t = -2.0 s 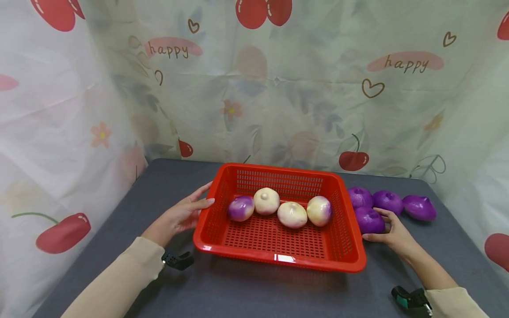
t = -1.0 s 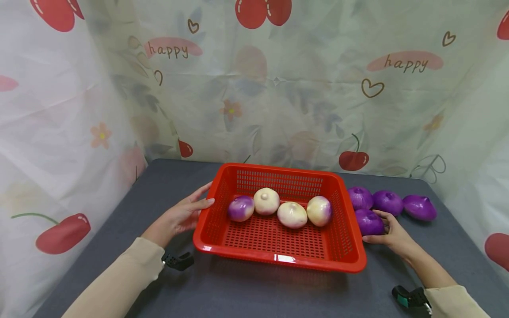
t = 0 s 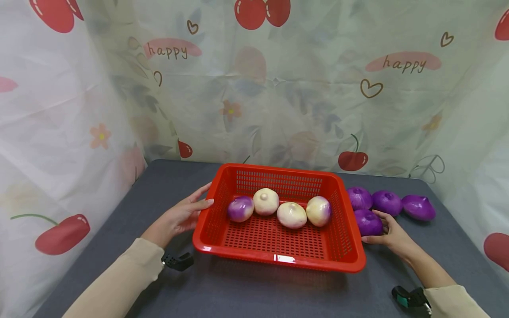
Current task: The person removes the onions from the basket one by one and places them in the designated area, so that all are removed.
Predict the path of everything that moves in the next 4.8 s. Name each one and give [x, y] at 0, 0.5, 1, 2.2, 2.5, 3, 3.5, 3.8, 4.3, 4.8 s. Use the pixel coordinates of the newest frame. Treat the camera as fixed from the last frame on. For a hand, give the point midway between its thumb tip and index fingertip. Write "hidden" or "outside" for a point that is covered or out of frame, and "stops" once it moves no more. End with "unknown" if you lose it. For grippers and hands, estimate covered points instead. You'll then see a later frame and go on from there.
right hand: [363, 221] [363, 221] [363, 221] [369, 191] [348, 160] [288, 174] [283, 196] [283, 205] [285, 215] [284, 215]

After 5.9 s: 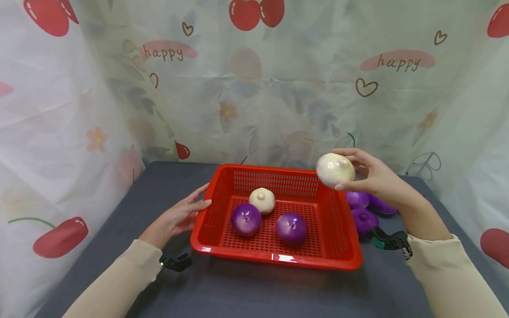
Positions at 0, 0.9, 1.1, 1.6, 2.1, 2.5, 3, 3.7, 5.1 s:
mostly white onion with purple tinge: [336, 171] [398, 214] [400, 220] [397, 227] stops
right hand: [330, 169] [392, 209] [395, 215] [393, 222] [391, 223] [392, 223] [393, 223] [392, 223] [387, 169]

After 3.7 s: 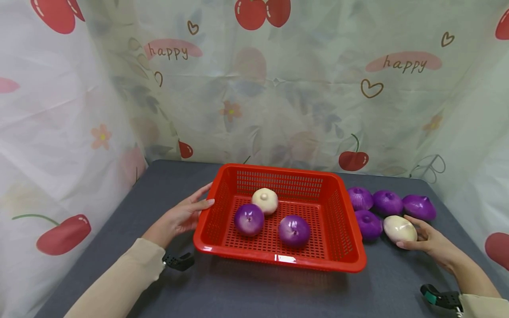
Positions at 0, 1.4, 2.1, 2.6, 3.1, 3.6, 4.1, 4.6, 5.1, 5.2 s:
purple and white onion: [294, 231] [294, 231] [294, 231] [294, 231] [297, 230] [298, 231] [298, 222] [296, 192] [326, 180] [336, 181]
right hand: [396, 226] [392, 171] [295, 166] [279, 198] [284, 218] [287, 225] [286, 216] [288, 188] [321, 170] [331, 170]

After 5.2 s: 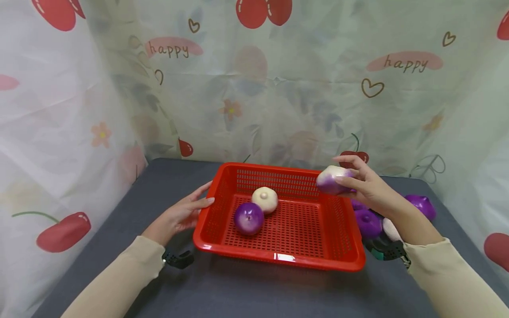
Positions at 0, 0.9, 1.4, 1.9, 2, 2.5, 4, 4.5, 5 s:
purple and white onion: [336, 180] [398, 193] [418, 203] [429, 221] [432, 223] [435, 231] hidden hidden [431, 233]
right hand: [331, 169] [393, 190] [412, 199] [414, 215] [416, 216] [428, 222] unknown

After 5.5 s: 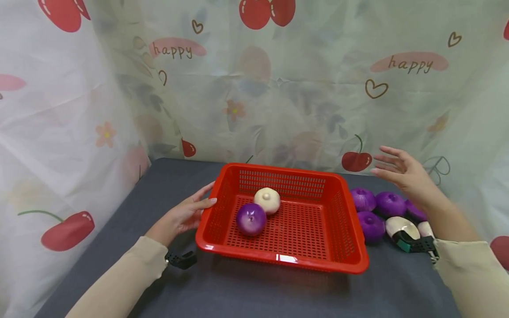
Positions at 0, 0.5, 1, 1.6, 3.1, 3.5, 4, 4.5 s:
purple and white onion: [251, 219] [251, 219] [251, 219] [251, 219] [253, 237] [255, 238] [256, 238] [254, 217]
right hand: [371, 159] [288, 172] [255, 193] [254, 206] [254, 229] [256, 230] [257, 230] [257, 211]

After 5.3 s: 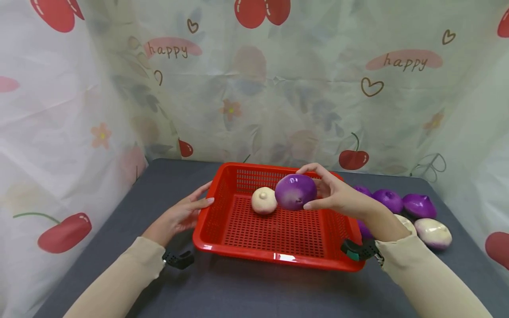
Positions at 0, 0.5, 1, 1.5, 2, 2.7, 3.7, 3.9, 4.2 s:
purple and white onion: [296, 192] [339, 196] [371, 204] [387, 223] [386, 239] [382, 254] [379, 258] stops
right hand: [300, 189] [337, 195] [374, 194] [385, 211] [380, 231] [374, 247] [370, 252] stops

